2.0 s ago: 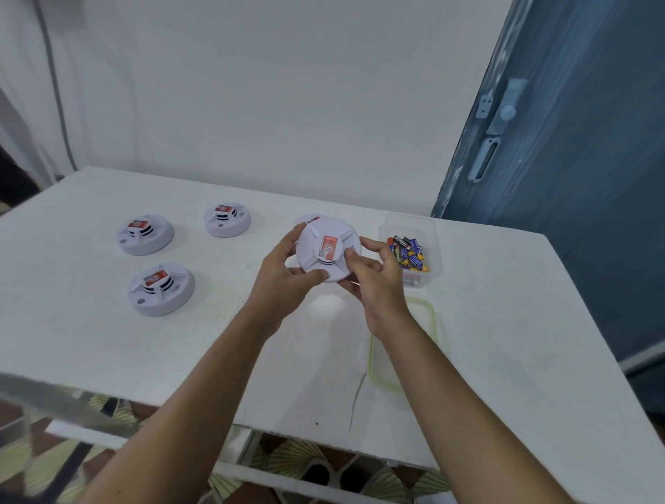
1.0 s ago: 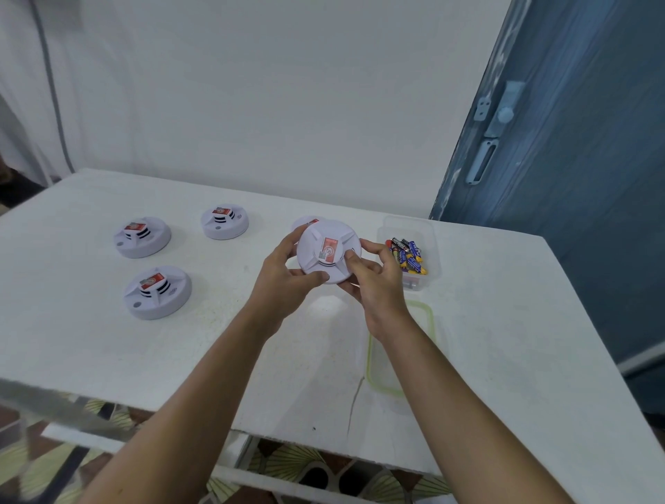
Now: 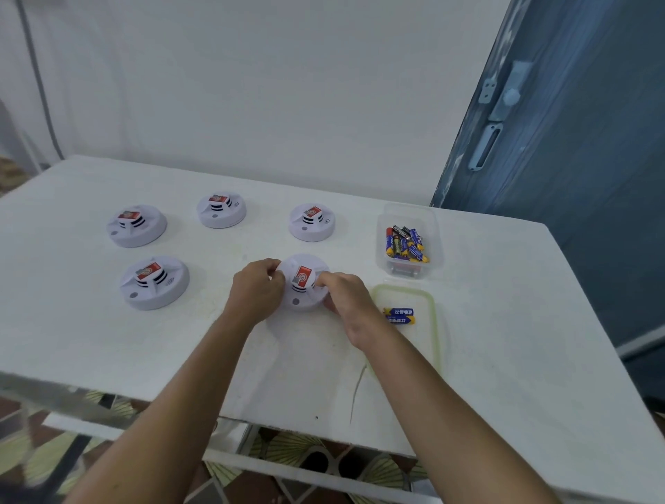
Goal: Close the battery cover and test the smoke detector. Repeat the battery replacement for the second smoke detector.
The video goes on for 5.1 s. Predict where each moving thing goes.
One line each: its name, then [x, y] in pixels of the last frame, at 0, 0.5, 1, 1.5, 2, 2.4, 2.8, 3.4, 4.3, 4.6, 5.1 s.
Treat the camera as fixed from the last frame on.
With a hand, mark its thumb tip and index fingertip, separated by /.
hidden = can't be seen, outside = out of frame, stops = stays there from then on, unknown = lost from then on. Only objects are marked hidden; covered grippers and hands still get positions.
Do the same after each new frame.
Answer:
white round smoke detector: [312, 221] [312, 221] [312, 221] [302, 202] [298, 186] [338, 173] [391, 225] [446, 272] [472, 281] [469, 283] [449, 292]
white plastic cover plate: hidden hidden hidden hidden hidden hidden [377, 237] [407, 265] [418, 270] [370, 300] [346, 328]
left hand: [274, 270]/[286, 268] [276, 269]/[277, 260] [279, 251]/[283, 243] [293, 213]/[287, 226] [303, 215]/[290, 210] [339, 216]/[334, 190] [374, 257]/[373, 238] [411, 261]/[393, 243] [413, 264]/[403, 256] [382, 276]/[376, 255] [351, 335]/[340, 299]
right hand: [312, 282]/[309, 290] [314, 276]/[319, 279] [320, 261]/[328, 250] [320, 230]/[329, 229] [322, 215]/[320, 218] [381, 191]/[356, 190] [404, 219]/[381, 213] [425, 243]/[408, 232] [436, 251]/[424, 236] [449, 256]/[430, 240] [440, 260]/[417, 246]

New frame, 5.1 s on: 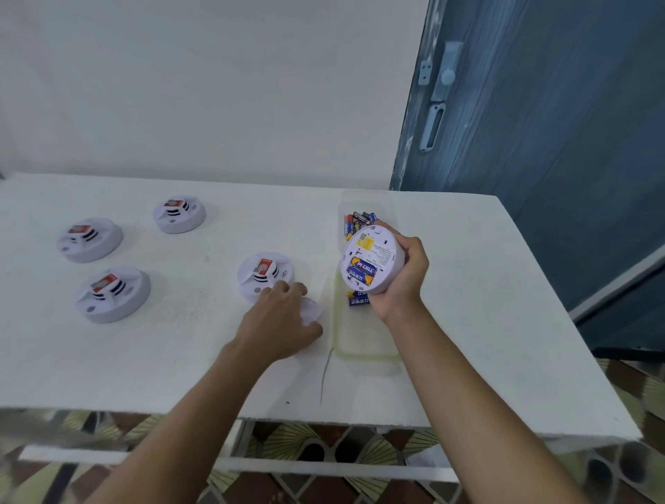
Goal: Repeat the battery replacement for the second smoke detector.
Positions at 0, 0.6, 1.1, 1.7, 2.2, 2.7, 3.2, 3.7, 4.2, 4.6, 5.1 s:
white round smoke detector: [372, 259] [374, 263] [393, 258] [397, 258] [400, 258] [409, 254] [425, 259] [412, 259] [408, 260] [411, 258] [418, 262]
white plastic cover plate: [308, 313] [286, 321] stops
blue and yellow battery: [364, 266] [366, 270] [381, 265] [386, 266] [387, 266] [391, 259] [366, 305] hidden hidden hidden hidden
blue and yellow battery: [359, 275] [363, 281] [375, 273] [380, 273] [383, 273] [399, 272] [414, 270] [400, 270] [395, 274] [405, 271] [393, 286]
left hand: [316, 321]/[303, 288] [338, 282]/[330, 272] [385, 275]/[369, 258] [395, 279]/[374, 262] [393, 279]/[371, 270] [400, 266]/[382, 253] [373, 309]/[374, 297] [402, 276]/[385, 240] [409, 278]/[389, 268] [399, 264]/[395, 275] [385, 295]/[384, 283]
right hand: [391, 237]/[370, 227] [399, 242]/[374, 230] [414, 239]/[393, 224] [420, 241]/[397, 225] [420, 241]/[400, 225] [432, 241]/[413, 224] [454, 246]/[432, 229] [439, 243]/[418, 226] [426, 243]/[406, 229] [427, 243]/[412, 229] [437, 245]/[423, 230]

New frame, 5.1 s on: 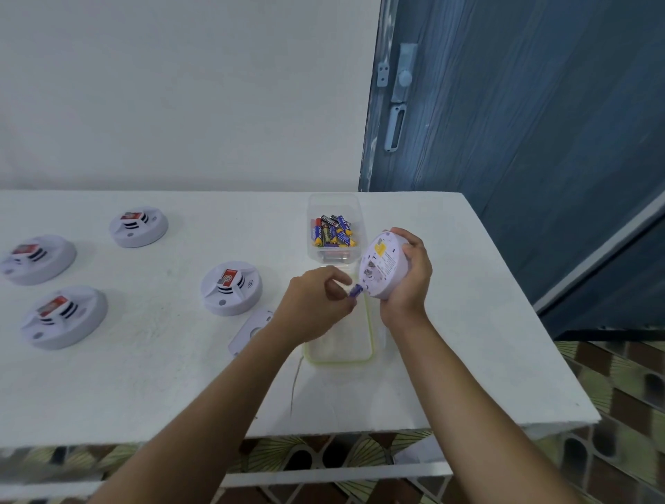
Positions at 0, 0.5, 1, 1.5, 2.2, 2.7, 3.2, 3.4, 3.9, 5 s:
white round smoke detector: [382, 264] [385, 262] [395, 243] [406, 237] [401, 238] [406, 243] [403, 242] [402, 241] [405, 234] [399, 231]
blue and yellow battery: [355, 291] [338, 310] stops
blue and yellow battery: hidden hidden hidden [351, 233] [384, 230] [396, 247] [394, 251] [395, 250] [396, 239] [391, 236]
left hand: [352, 299]/[351, 287] [337, 310]/[339, 304] [334, 228]/[347, 224] [347, 235]/[346, 232] [383, 222]/[373, 223] [390, 227]/[385, 237] [390, 230]/[387, 246] [385, 235]/[388, 250] [354, 207]/[366, 219] [348, 215]/[348, 219]
right hand: [399, 247]/[386, 232] [408, 246]/[390, 231] [421, 225]/[404, 213] [431, 219]/[412, 208] [429, 224]/[405, 208] [431, 231]/[410, 212] [428, 229]/[406, 212] [426, 227]/[403, 211] [428, 218]/[409, 206] [424, 215]/[405, 203]

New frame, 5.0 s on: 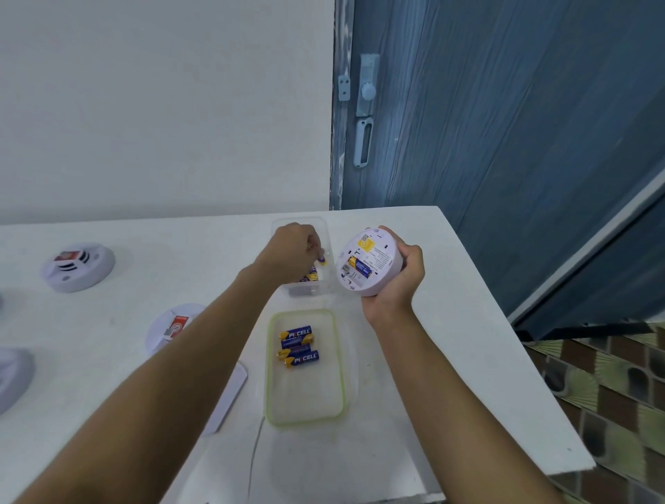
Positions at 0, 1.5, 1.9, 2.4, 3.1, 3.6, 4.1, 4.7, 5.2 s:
white round smoke detector: [369, 261] [333, 280] [324, 284] [302, 284] [290, 296] [287, 303] [282, 305] [273, 301] [272, 298]
white plastic cover plate: [228, 395] [228, 395] [228, 395] [228, 395] [228, 395] [220, 388] [214, 327] [247, 309] [249, 307]
blue and yellow battery: [361, 267] [323, 286] [313, 292] [293, 292] [281, 306] [278, 311] [271, 314] hidden hidden
blue and yellow battery: [320, 257] [308, 303] [305, 307] [282, 303] [276, 316] [274, 322] [268, 326] hidden hidden
left hand: [314, 243]/[314, 248] [317, 303]/[317, 297] [310, 313]/[314, 301] [297, 313]/[287, 314] [251, 361]/[230, 362] [230, 397]/[209, 368] [229, 326]/[235, 286] [267, 307]/[256, 274] [270, 305]/[262, 277]
right hand: [395, 243]/[374, 229] [358, 259]/[335, 245] [347, 264]/[325, 248] [324, 261]/[301, 246] [307, 273]/[286, 259] [305, 279]/[283, 262] [298, 277]/[276, 266] [290, 272]/[266, 261] [291, 268]/[264, 257]

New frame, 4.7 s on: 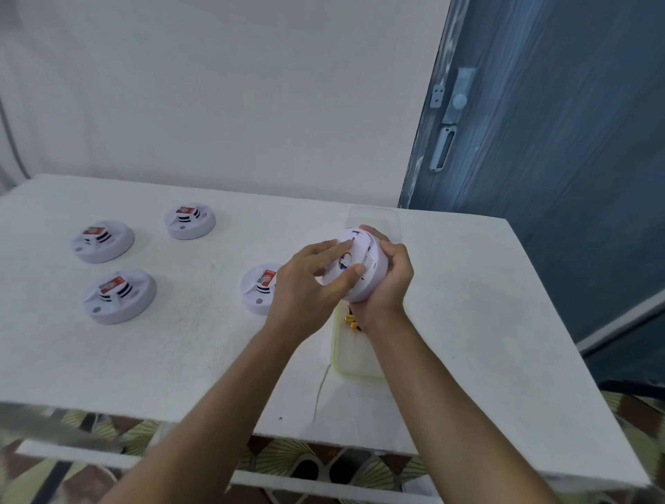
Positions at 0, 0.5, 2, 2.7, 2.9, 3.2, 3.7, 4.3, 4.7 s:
left hand: [357, 265]/[349, 239] [359, 266]/[352, 243] [343, 258]/[330, 249] [355, 263]/[332, 246] [357, 260]/[333, 245] [355, 257]/[332, 242] [356, 257]/[335, 240] [350, 251]/[330, 241] [359, 256]/[339, 233]
right hand: [377, 242]/[356, 231] [378, 239]/[355, 228] [358, 250]/[344, 237] [367, 247]/[349, 234] [370, 248]/[350, 233] [368, 247]/[351, 233] [368, 248]/[350, 232] [367, 245]/[349, 231] [365, 242]/[348, 229]

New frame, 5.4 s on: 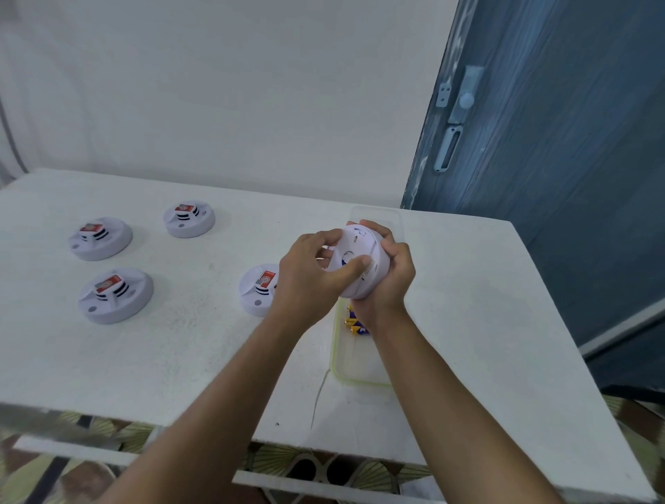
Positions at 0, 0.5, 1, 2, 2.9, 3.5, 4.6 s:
white round smoke detector: [361, 261] [357, 261] [366, 253] [365, 258] [354, 254] [310, 246] [283, 241]
left hand: [361, 255]/[339, 229] [360, 266]/[341, 233] [345, 257]/[338, 240] [352, 267]/[344, 262] [348, 277]/[347, 259] [278, 240]/[288, 236] [289, 266]/[279, 229]
right hand: [378, 241]/[356, 225] [375, 240]/[353, 226] [386, 232]/[365, 220] [379, 232]/[364, 236] [378, 220]/[354, 234] [327, 246]/[328, 249] [300, 243]/[309, 244]

